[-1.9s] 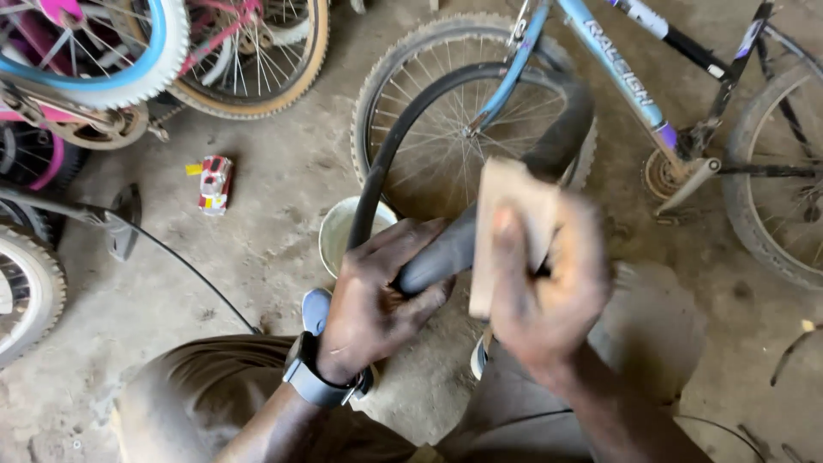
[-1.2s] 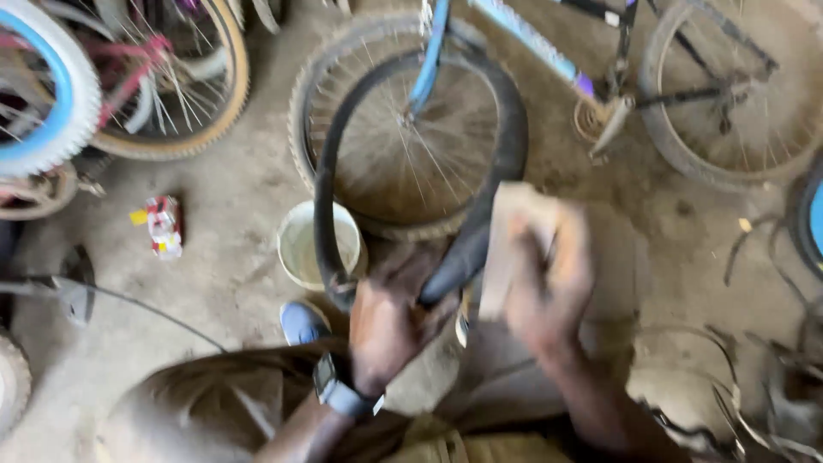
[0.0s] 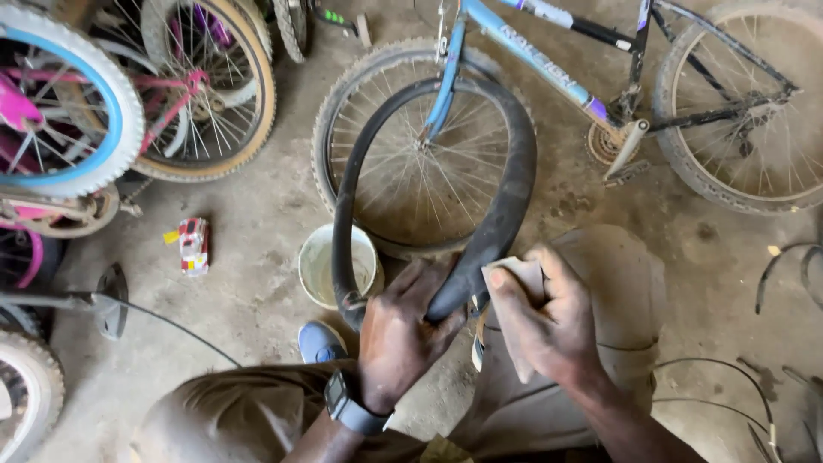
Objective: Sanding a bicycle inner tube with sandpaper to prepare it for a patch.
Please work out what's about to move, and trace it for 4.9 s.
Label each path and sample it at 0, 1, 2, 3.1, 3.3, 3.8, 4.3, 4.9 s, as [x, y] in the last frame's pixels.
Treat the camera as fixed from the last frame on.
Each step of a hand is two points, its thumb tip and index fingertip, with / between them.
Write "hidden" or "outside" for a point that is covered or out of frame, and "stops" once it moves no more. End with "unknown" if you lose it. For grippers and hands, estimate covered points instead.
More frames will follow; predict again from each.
black bicycle inner tube: [495, 231] [517, 222] [512, 214] [428, 207] [425, 209] [435, 192] [447, 195] [448, 199]
folded piece of sandpaper: [514, 306] [527, 302] [527, 276] [456, 275] [447, 278] [454, 251] [464, 262] [466, 282]
left hand: [460, 315]/[449, 252] [473, 312]/[465, 252] [473, 307]/[462, 251] [362, 274]/[393, 278] [362, 277]/[394, 280] [386, 279]/[402, 303] [401, 281]/[415, 307] [394, 297]/[428, 290]
right hand: [497, 277]/[507, 280] [517, 272]/[520, 275] [510, 265]/[525, 279] [450, 250]/[451, 231] [437, 257]/[441, 241] [444, 244]/[458, 245] [457, 253]/[470, 259] [460, 259]/[470, 249]

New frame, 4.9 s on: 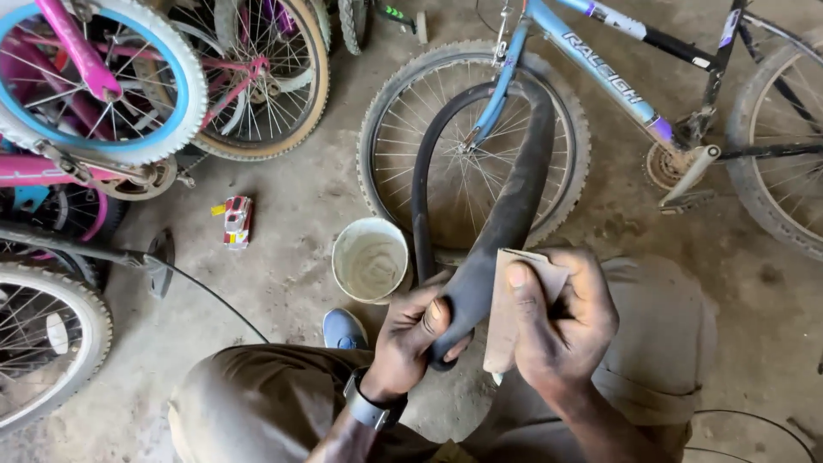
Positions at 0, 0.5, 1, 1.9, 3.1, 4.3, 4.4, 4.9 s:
black bicycle inner tube: [511, 216] [514, 220] [530, 228] [501, 188] [451, 210] [502, 209] [509, 220] [537, 158]
folded piece of sandpaper: [518, 302] [511, 317] [535, 293] [495, 253] [479, 261] [524, 275] [507, 297] [491, 231]
left hand: [443, 306]/[476, 303] [462, 311]/[469, 320] [487, 323]/[491, 294] [466, 312]/[456, 324] [403, 286]/[400, 242] [471, 322]/[448, 255] [474, 318]/[451, 257] [487, 317]/[462, 259]
right hand: [516, 279]/[527, 270] [513, 293]/[523, 294] [529, 272]/[541, 270] [485, 245]/[496, 243] [456, 246]/[472, 230] [513, 255]/[521, 239] [491, 263]/[500, 258] [494, 267]/[507, 267]

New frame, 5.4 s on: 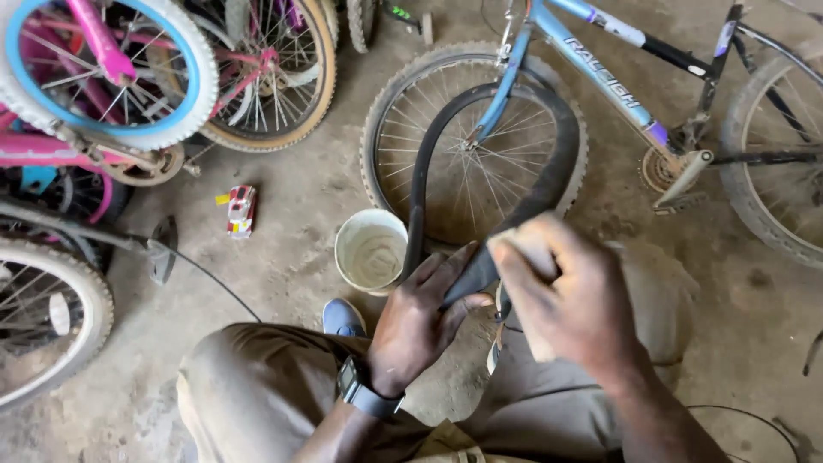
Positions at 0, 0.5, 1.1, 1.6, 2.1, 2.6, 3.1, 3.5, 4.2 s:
black bicycle inner tube: [530, 208] [556, 170] [518, 205] [534, 161] [525, 198] [551, 157] [472, 192] [471, 197] [468, 197]
folded piece of sandpaper: [527, 277] [500, 239] [517, 277] [485, 224] [506, 274] [481, 197] [477, 253] [471, 258] [471, 264]
left hand: [491, 308]/[470, 259] [493, 312]/[471, 267] [460, 291]/[457, 257] [459, 300]/[453, 280] [466, 295]/[454, 256] [451, 271]/[448, 269] [389, 263]/[412, 240] [387, 272]/[415, 253] [391, 281]/[417, 278]
right hand: [497, 247]/[509, 241] [485, 222]/[497, 217] [501, 242]/[511, 247] [468, 210]/[486, 210] [483, 240]/[496, 244] [467, 177]/[486, 191] [459, 220]/[468, 221] [452, 241]/[461, 229] [453, 248]/[467, 237]

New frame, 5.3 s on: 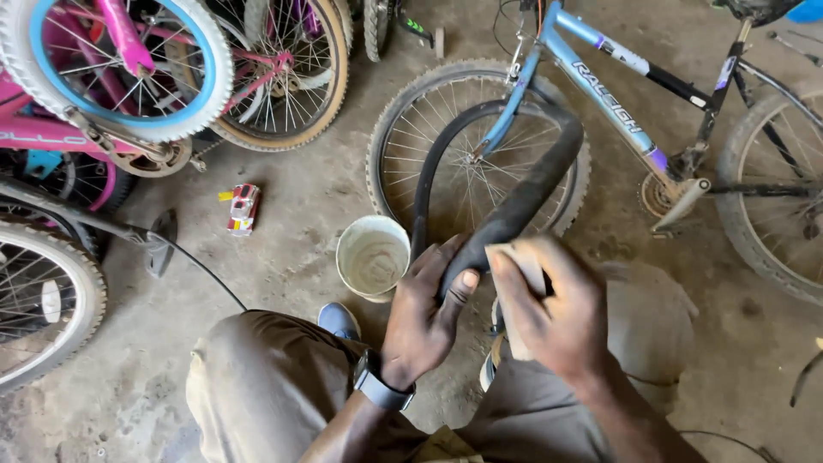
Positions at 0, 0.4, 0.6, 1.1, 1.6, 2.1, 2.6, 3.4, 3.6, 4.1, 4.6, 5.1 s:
black bicycle inner tube: [514, 212] [509, 212] [547, 161] [544, 193] [567, 178] [532, 188] [499, 222] [493, 201] [495, 201] [494, 199] [547, 171] [526, 212]
folded piece of sandpaper: [518, 289] [534, 290] [484, 222] [546, 259] [523, 246] [548, 260] [537, 196] [504, 256] [506, 254] [504, 253] [525, 228] [550, 294]
left hand: [477, 275]/[477, 242] [470, 267]/[471, 235] [475, 273]/[476, 245] [486, 283]/[486, 248] [491, 293]/[483, 253] [479, 286]/[470, 246] [466, 273]/[478, 259] [414, 269]/[433, 246] [415, 272]/[435, 248] [413, 272]/[436, 251] [473, 291]/[483, 260] [452, 274]/[468, 257]
right hand: [500, 245]/[499, 256] [512, 240]/[514, 256] [469, 188]/[479, 195] [520, 211]/[528, 220] [509, 223]/[521, 219] [530, 219]/[543, 217] [539, 174]/[548, 181] [490, 241]/[505, 222] [491, 241]/[508, 225] [487, 242]/[504, 225] [507, 213]/[523, 204] [529, 287]/[540, 272]

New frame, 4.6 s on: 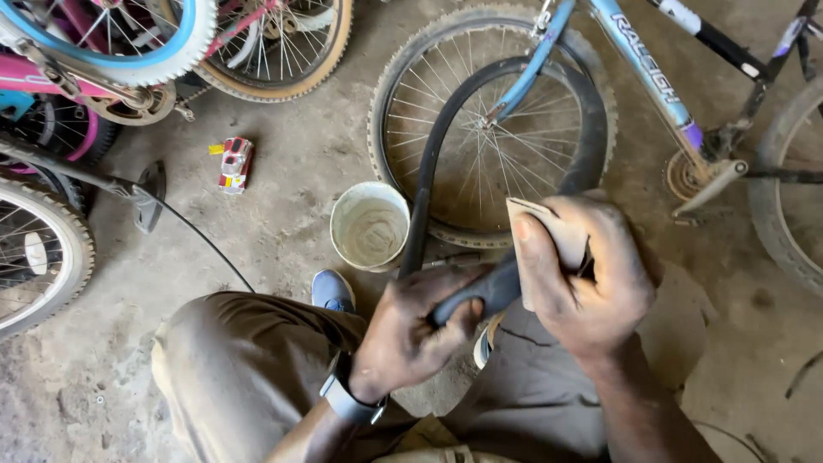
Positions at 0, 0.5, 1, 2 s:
black bicycle inner tube: [579, 177] [547, 225] [541, 207] [534, 217]
folded piece of sandpaper: [545, 247] [567, 322] [532, 315] [522, 340]
left hand: [477, 314]/[492, 277] [454, 292]/[475, 271] [444, 281]/[465, 267] [464, 295]/[469, 254]
right hand: [525, 227]/[546, 218] [543, 310]/[558, 295] [511, 297]/[517, 290] [503, 315]/[512, 310]

